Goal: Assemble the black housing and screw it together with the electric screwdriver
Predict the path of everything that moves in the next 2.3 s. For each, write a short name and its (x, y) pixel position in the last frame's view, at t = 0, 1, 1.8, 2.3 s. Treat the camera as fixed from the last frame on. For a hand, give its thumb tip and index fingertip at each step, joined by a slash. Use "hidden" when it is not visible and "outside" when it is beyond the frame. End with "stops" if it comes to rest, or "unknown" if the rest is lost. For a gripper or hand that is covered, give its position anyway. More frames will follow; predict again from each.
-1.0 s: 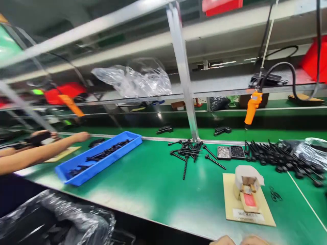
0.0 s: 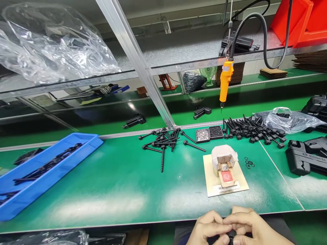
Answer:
black threaded rod with knob: (231, 236) outside outside (222, 202)
left hand: (226, 243)/(231, 229) outside/(235, 231) (228, 230)/(232, 214) (221, 216)/(225, 214)
right hand: outside/(221, 231) (238, 244)/(226, 227) (232, 225)/(226, 214) (234, 217)/(229, 203)

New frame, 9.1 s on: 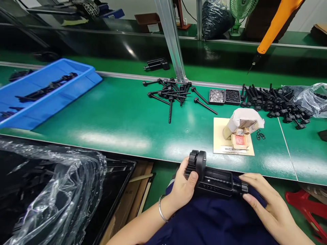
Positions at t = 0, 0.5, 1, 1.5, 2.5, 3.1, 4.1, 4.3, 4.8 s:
black threaded rod with knob: (228, 184) (228, 184) (228, 184) (229, 184) (230, 180) (230, 177) hidden hidden hidden
black plastic housing: (214, 179) (214, 180) (213, 180) (215, 180) (217, 176) (217, 173) (253, 141) (264, 132) (254, 128)
left hand: (195, 172)/(199, 158) (200, 174)/(201, 161) (199, 175)/(201, 162) (204, 176)/(204, 162) (208, 172)/(206, 159) (209, 174)/(205, 158) (233, 153)/(232, 125) (238, 145)/(236, 111) (252, 142)/(251, 116)
right hand: (247, 193)/(240, 180) (243, 193)/(239, 180) (242, 192)/(237, 181) (242, 192)/(239, 181) (241, 186)/(239, 176) (243, 181)/(237, 177) unknown

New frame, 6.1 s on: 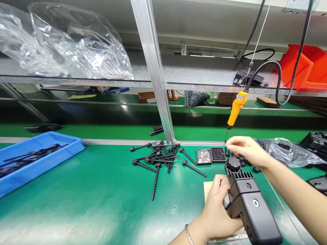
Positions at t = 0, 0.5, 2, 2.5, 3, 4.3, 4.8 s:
black plastic housing: (248, 201) (248, 201) (254, 196) (252, 198) (252, 200) (256, 203) (258, 204)
left hand: (246, 216)/(243, 189) (243, 213)/(241, 191) (253, 222)/(239, 194) (251, 220)/(241, 193) (246, 218)/(242, 191) (245, 215)/(240, 194) (246, 215)/(240, 194)
right hand: (223, 148)/(225, 151) (243, 181)/(247, 189) unknown

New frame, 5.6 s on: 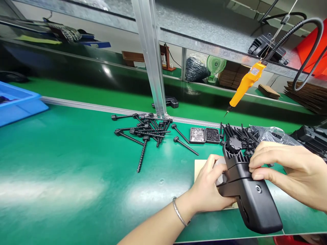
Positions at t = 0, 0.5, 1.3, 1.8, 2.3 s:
right hand: (252, 171)/(254, 176) (245, 162)/(258, 171) (253, 172)/(254, 179) (249, 168)/(255, 173) (244, 166)/(253, 165)

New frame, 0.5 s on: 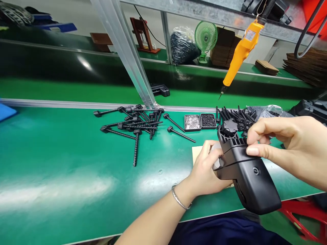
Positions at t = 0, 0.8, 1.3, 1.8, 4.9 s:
black plastic housing: (247, 170) (246, 169) (250, 168) (244, 168) (241, 165)
right hand: (239, 146)/(254, 153) (249, 155)/(250, 162) (245, 151)/(252, 156) (239, 151)/(249, 147) unknown

